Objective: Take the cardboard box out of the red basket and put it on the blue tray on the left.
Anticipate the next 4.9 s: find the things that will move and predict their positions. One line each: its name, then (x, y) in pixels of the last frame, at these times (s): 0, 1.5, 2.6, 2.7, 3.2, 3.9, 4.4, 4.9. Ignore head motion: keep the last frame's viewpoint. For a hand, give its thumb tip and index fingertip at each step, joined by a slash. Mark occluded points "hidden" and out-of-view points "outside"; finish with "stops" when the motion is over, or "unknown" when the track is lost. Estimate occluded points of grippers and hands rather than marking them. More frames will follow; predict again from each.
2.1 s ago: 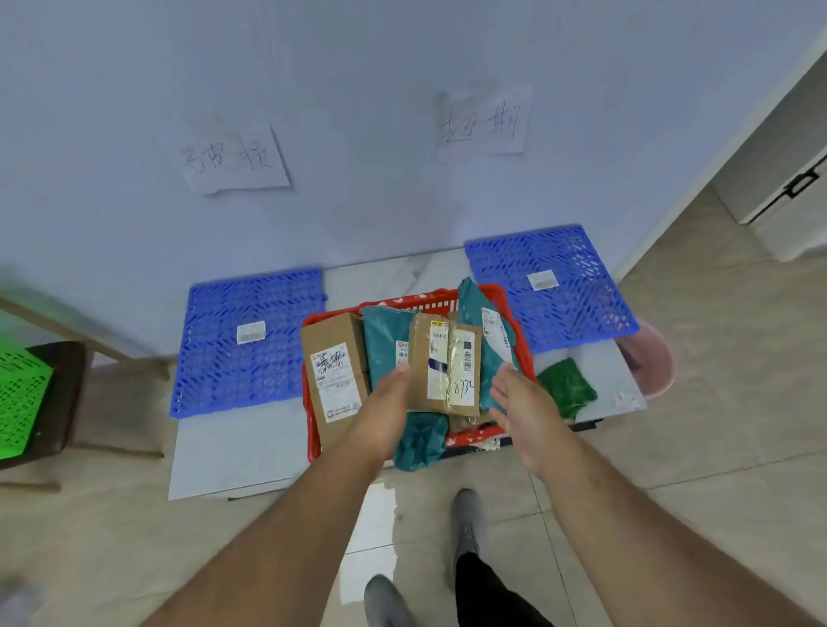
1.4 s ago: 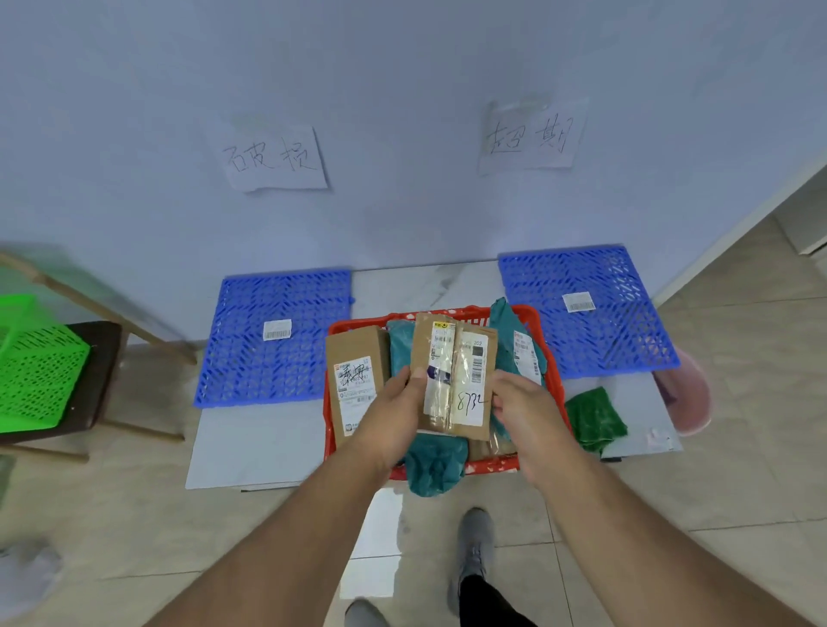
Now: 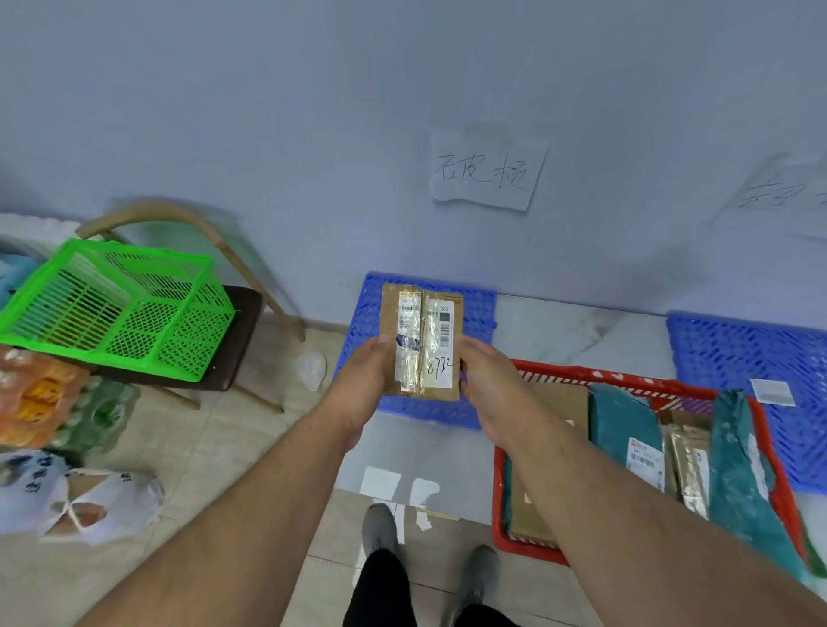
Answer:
small taped cardboard box with handwritten number: (421, 341) (379, 285) stops
green mailer package: (747, 478) (747, 478) (747, 478) (747, 478) (747, 478) (785, 502) (761, 500) (813, 500)
left hand: (387, 340)/(417, 349) (365, 292)/(372, 282) (472, 341)/(446, 324) (516, 374)/(485, 352) (677, 482)/(657, 457) (785, 519)/(775, 505) (794, 525)/(761, 498) (813, 518)/(808, 501)
right hand: (449, 345)/(435, 342) (388, 281)/(380, 281) (525, 337)/(507, 354) (579, 381)/(561, 396) (802, 500)/(770, 481) outside/(783, 523) (789, 514)/(756, 513) outside

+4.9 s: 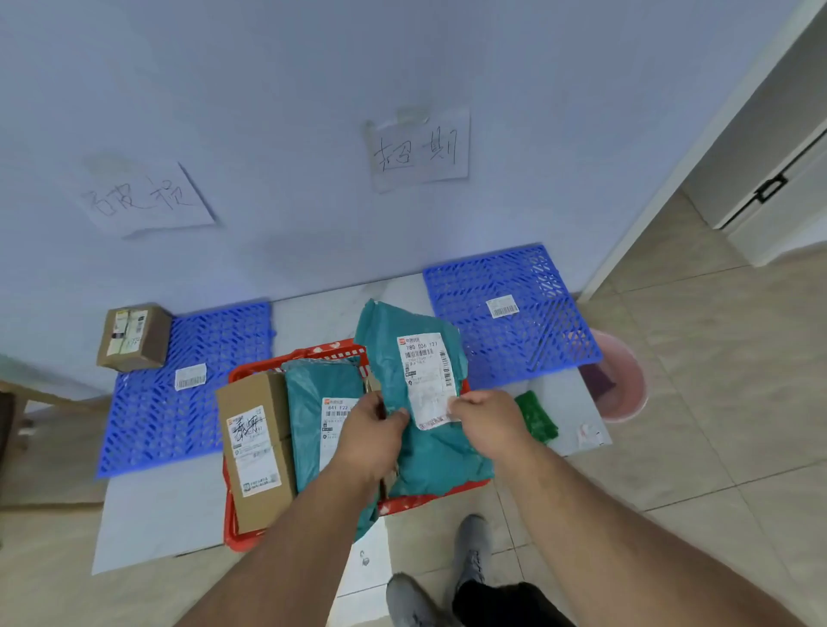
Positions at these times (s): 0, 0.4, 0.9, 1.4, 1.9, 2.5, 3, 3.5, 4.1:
green mailer package: (421, 394) (449, 358) (478, 283) (462, 286) (456, 288) stops
long green mailer package: (326, 424) (326, 424) (326, 424) (326, 424) (326, 424) (326, 424) (326, 424) (334, 444) (334, 447)
left hand: (407, 410)/(408, 397) (419, 367)/(409, 356) (470, 284)/(468, 275) (459, 291)/(455, 281) (454, 292)/(447, 283) (393, 309)/(373, 290) (298, 477)/(296, 448) (322, 467)/(307, 447) (316, 454)/(319, 440)
right hand: (448, 401)/(444, 415) (475, 352)/(472, 356) (497, 281)/(492, 278) (479, 286)/(472, 284) (470, 288)/(468, 291) (446, 297)/(443, 309) (409, 425)/(394, 428) (360, 436)/(351, 443) (361, 444)/(354, 449)

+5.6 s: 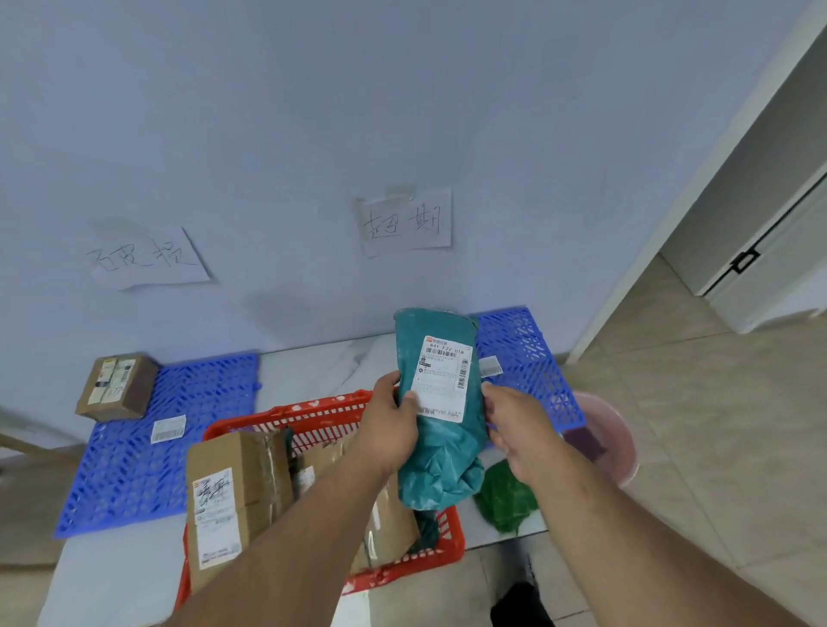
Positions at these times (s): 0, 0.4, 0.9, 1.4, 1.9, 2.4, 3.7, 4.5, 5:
long green mailer package: (439, 403) (506, 363) (494, 344) (488, 343) stops
narrow cardboard box with split seam: (384, 524) (384, 524) (384, 524) (384, 524) (384, 524) (384, 524) (368, 499) (209, 476) outside
left hand: (412, 390)/(407, 371) (486, 371)/(490, 357) (480, 352)/(468, 340) (477, 355)/(464, 343) (471, 352)/(458, 341) (329, 427)/(314, 411) (342, 514)/(347, 507) (161, 535)/(163, 498) outside
right hand: (479, 390)/(467, 396) (532, 345)/(526, 355) (514, 332)/(512, 340) (508, 336)/(502, 343) (504, 331)/(499, 333) (419, 410)/(416, 425) (387, 487)/(381, 494) (252, 470)/(224, 495) (14, 549)/outside

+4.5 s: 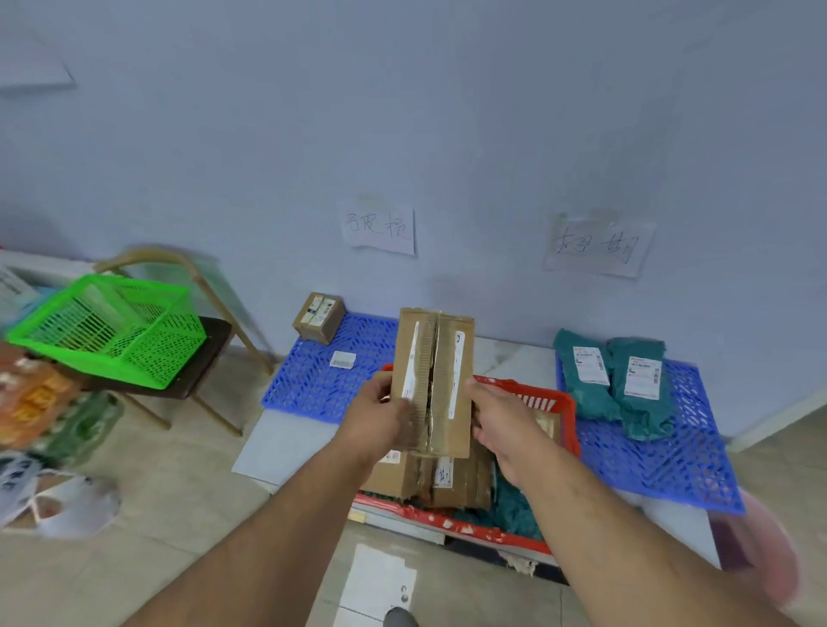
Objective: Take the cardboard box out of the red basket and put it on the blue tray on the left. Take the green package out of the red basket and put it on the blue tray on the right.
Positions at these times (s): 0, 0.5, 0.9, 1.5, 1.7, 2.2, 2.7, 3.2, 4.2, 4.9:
narrow cardboard box with split seam: (433, 381) (320, 370) (301, 349) (329, 335) (333, 324) (349, 326) stops
large cardboard box with scribbled label: (392, 472) (392, 472) (392, 472) (392, 472) (392, 472) (392, 472) (392, 472) (392, 472) (397, 440) (409, 391)
left hand: (406, 403)/(413, 380) (270, 395)/(278, 365) (252, 373)/(263, 351) (285, 343)/(296, 326) (296, 329)/(307, 316) (324, 335)/(334, 327) (327, 333)/(326, 332) (340, 332)/(344, 324) (373, 426)/(385, 424) (378, 382)/(394, 365)
right hand: (464, 388)/(446, 396) (326, 376)/(312, 385) (306, 355)/(293, 362) (329, 324)/(326, 340) (337, 319)/(328, 324) (353, 320)/(345, 320) (355, 321)/(348, 323) (371, 316)/(369, 331) (428, 417)/(413, 423) (424, 378)/(412, 379)

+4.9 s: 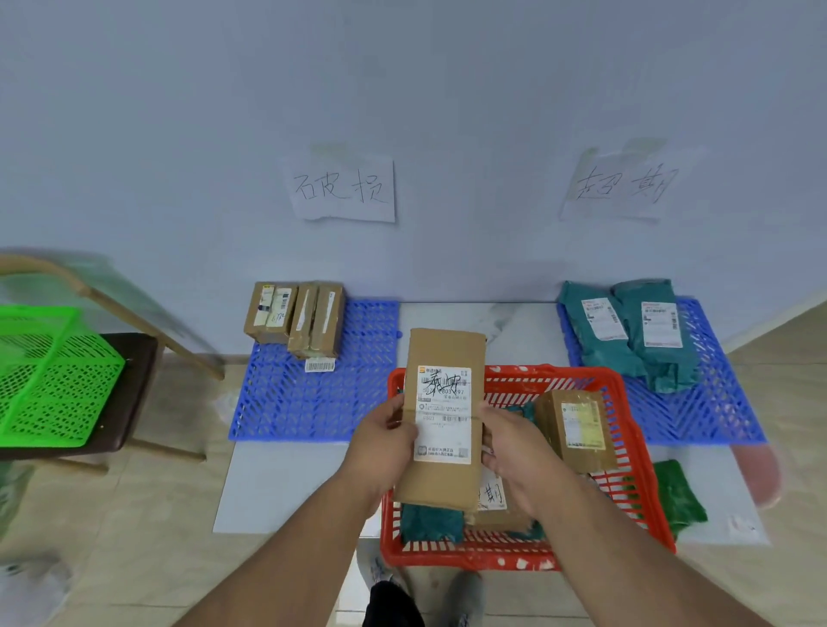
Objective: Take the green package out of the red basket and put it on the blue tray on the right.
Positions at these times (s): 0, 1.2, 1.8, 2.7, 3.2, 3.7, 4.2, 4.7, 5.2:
large cardboard box with scribbled label: (442, 416) (363, 320) (368, 328) (356, 317) stops
flat green mailer package: (432, 522) (432, 522) (432, 522) (432, 522) (432, 522) (426, 469) (430, 473) (450, 474) (483, 426)
left hand: (412, 429)/(428, 399) (336, 325)/(345, 304) (346, 327)/(347, 316) (378, 325)/(368, 312) (429, 430)/(432, 407) (430, 469)/(425, 450) (433, 466)/(432, 447) (437, 468)/(440, 448) (478, 434)/(487, 402)
right hand: (473, 409)/(457, 415) (373, 293)/(364, 301) (372, 302)/(363, 306) (451, 301)/(454, 309) (510, 411)/(510, 419) (476, 445)/(474, 459) (453, 448)/(445, 457) (474, 437)/(465, 443) (529, 402)/(519, 413)

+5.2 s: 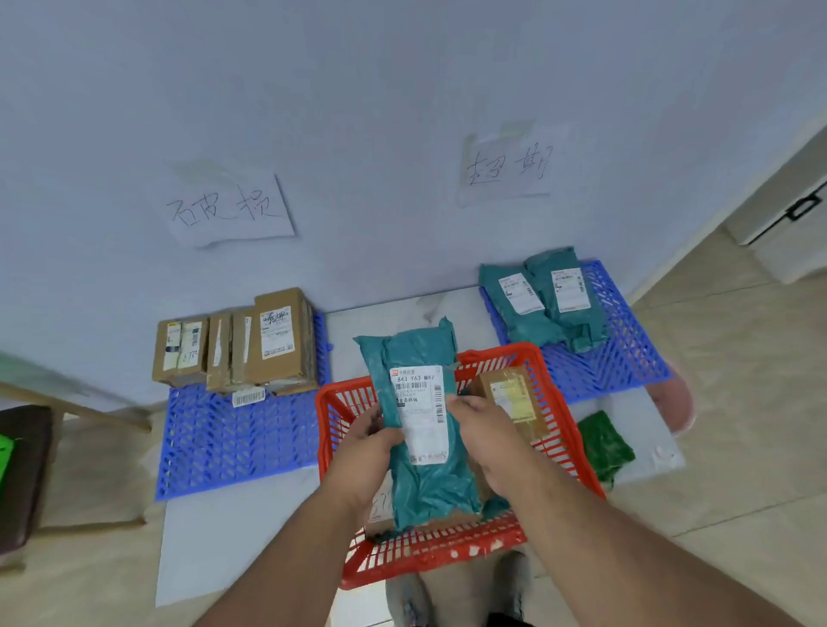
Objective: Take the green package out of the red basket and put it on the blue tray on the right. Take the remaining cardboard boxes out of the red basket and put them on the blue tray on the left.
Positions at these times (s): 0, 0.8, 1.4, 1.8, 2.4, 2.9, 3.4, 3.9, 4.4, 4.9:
flat green mailer package: (421, 423) (621, 391) (666, 370) (668, 340) (638, 303) (607, 295) stops
left hand: (401, 440)/(407, 406) (682, 407)/(673, 379) (704, 378)/(684, 355) (700, 337)/(662, 319) (662, 292)/(645, 283) (626, 292)/(606, 286) (629, 290)/(595, 286) (641, 290)/(608, 286) (621, 341)/(583, 332) (546, 452)/(505, 440)
right hand: (448, 396)/(440, 408) (698, 372)/(692, 380) (731, 351)/(733, 356) (733, 314)/(708, 324) (669, 281)/(658, 290) (627, 277)/(620, 289) (625, 275)/(610, 287) (658, 262)/(643, 279) (662, 300)/(643, 310) (637, 373)/(621, 382)

